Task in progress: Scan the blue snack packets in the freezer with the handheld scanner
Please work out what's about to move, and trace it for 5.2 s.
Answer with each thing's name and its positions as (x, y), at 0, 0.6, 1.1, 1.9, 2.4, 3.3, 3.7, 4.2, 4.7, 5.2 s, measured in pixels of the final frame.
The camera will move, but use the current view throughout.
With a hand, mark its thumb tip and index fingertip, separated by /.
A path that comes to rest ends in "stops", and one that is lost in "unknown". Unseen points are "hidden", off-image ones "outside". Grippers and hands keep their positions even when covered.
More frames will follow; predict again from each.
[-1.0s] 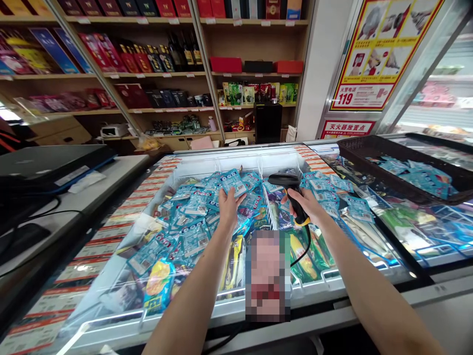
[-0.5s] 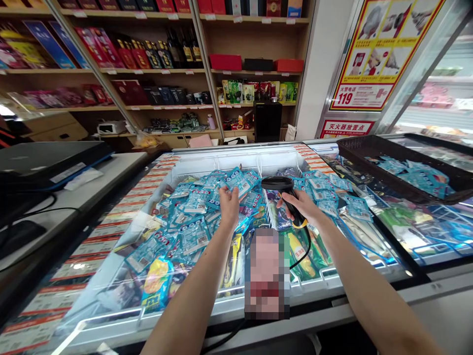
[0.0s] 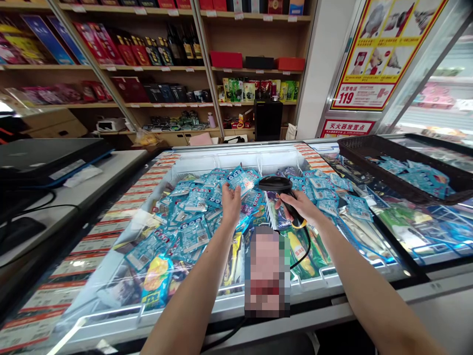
black and yellow handheld barcode scanner: (283, 192) (282, 194) (292, 187) (299, 183) (298, 183) (289, 190) (284, 194) (283, 195) (289, 191) (303, 183)
blue snack packet: (242, 182) (242, 182) (232, 178) (228, 188) (228, 188) hidden hidden hidden hidden hidden
blue snack packet: hidden hidden hidden hidden (272, 185) (243, 184) (244, 185) (244, 184) (243, 184) (219, 187)
left hand: (241, 186)/(236, 184) (241, 186)/(235, 183) (236, 182)/(232, 182) (262, 186)/(265, 180) (273, 185)/(270, 184) (242, 187)/(231, 176) (240, 187)/(239, 182) (240, 187)/(238, 181) (243, 189)/(239, 178) (232, 189)/(228, 178)
right hand: (282, 196)/(278, 201) (280, 198)/(277, 202) (289, 187)/(286, 193) (296, 181)/(293, 188) (296, 181)/(293, 190) (287, 190)/(283, 196) (282, 198)/(280, 202) (281, 199)/(280, 204) (286, 192)/(283, 198) (304, 179)/(296, 185)

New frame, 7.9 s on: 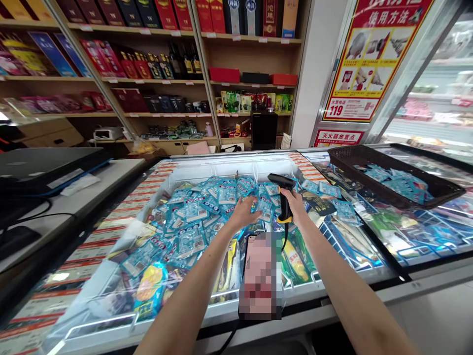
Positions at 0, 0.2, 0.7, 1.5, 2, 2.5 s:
black and yellow handheld barcode scanner: hidden (285, 191) (281, 194) (273, 203) (281, 197) (292, 193)
blue snack packet: (265, 207) (257, 204) (237, 192) (236, 193) (229, 191) (195, 198)
left hand: (262, 211)/(259, 201) (256, 205)/(252, 200) (238, 197)/(231, 198) (236, 196)/(228, 196) (230, 193)/(221, 193) (212, 196)/(203, 184)

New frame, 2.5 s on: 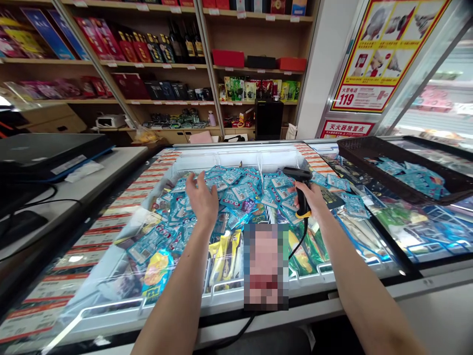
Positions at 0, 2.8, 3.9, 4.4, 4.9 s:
black and yellow handheld barcode scanner: (300, 184) (281, 196) (296, 186) (296, 186) (287, 195)
blue snack packet: hidden (238, 184) (219, 188) stops
left hand: (216, 186)/(207, 173) (238, 186)/(233, 183) (248, 195)/(250, 188) (274, 202)/(266, 192) (251, 188)/(246, 185)
right hand: (297, 183)/(294, 186) (278, 201)/(278, 207) (291, 185)/(290, 189) (290, 185)/(290, 192) (283, 196)/(284, 204)

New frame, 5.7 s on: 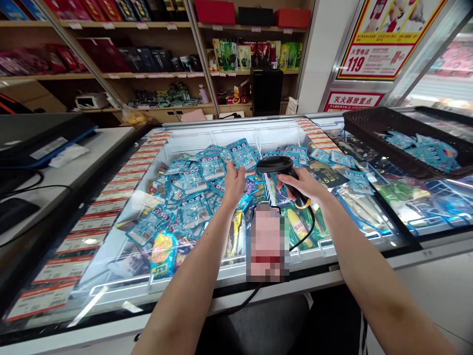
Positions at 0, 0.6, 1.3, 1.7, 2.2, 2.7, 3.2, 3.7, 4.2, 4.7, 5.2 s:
black and yellow handheld barcode scanner: (284, 174) (284, 172) (297, 163) (305, 161) (307, 160) (310, 158) (304, 160) (287, 168) (283, 171) (283, 171) (301, 161)
blue snack packet: (242, 155) (244, 155) (215, 147) (210, 163) (210, 168) (210, 168) (210, 168) (210, 168) (210, 168) (210, 168) hidden
blue snack packet: hidden hidden hidden hidden hidden (284, 163) (264, 156) (241, 153) (241, 155) (239, 155) (219, 153)
left hand: (244, 167)/(239, 164) (245, 166)/(240, 163) (217, 159)/(216, 156) (231, 166)/(224, 153) (246, 175)/(251, 170) (284, 166)/(275, 164) (261, 164)/(253, 160) (245, 163)/(234, 169) (245, 164)/(235, 172) (245, 163)/(235, 172) (225, 162)/(221, 157)
right hand: (281, 178)/(281, 183) (281, 176)/(279, 180) (293, 162)/(290, 168) (300, 157)/(299, 166) (303, 155)/(301, 163) (305, 153)/(303, 161) (298, 156)/(297, 165) (282, 171)/(283, 178) (280, 175)/(279, 179) (280, 175)/(278, 180) (296, 159)/(294, 166)

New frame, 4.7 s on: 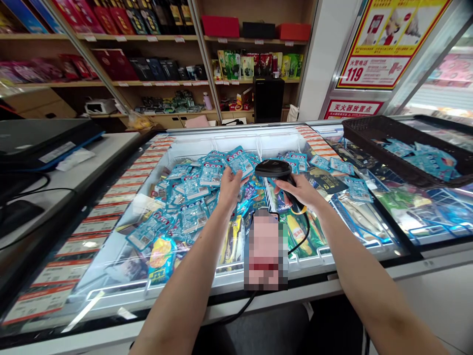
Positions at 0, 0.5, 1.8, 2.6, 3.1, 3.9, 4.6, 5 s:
black and yellow handheld barcode scanner: (282, 177) (300, 167) (302, 166) (284, 177) (281, 178) (297, 169) (303, 167) (301, 167)
blue snack packet: (239, 163) (220, 160) (225, 163) (225, 163) (225, 163) hidden hidden hidden
blue snack packet: hidden hidden (269, 165) (238, 161) (238, 161) (227, 156) (223, 166) (223, 166)
left hand: (245, 169)/(235, 177) (226, 168)/(222, 163) (270, 166)/(261, 164) (240, 169)/(233, 167) (241, 170)/(234, 168) (225, 164)/(221, 158) (268, 178)/(260, 174) (269, 175)/(262, 173)
right hand: (279, 182)/(278, 186) (296, 166)/(293, 173) (295, 164)/(296, 172) (280, 180)/(279, 185) (278, 182)/(277, 188) (292, 168)/(290, 174) (299, 165)/(296, 173) (296, 165)/(295, 172)

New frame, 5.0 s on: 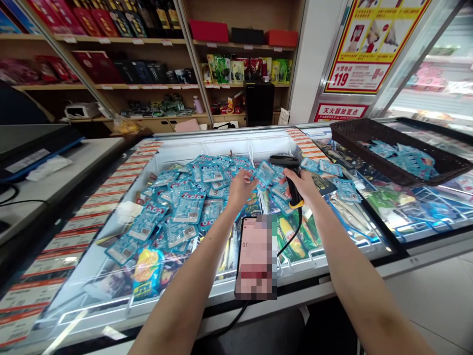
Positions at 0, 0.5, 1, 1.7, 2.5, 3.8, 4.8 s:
black and yellow handheld barcode scanner: (290, 172) (281, 177) (272, 185) (271, 187) (296, 174) (280, 178) (271, 186)
blue snack packet: (262, 175) (232, 174) (231, 181) (231, 180) (212, 177) (205, 180) (205, 180)
left hand: (259, 180)/(252, 177) (225, 171)/(218, 161) (226, 176)/(224, 165) (224, 176)/(222, 164) (214, 177)/(214, 167) (238, 178)/(232, 175) unknown
right hand: (285, 169)/(284, 176) (277, 178)/(277, 186) (270, 191)/(269, 193) (267, 195)/(267, 197) (290, 170)/(291, 177) (274, 179)/(277, 187) (266, 190)/(265, 193)

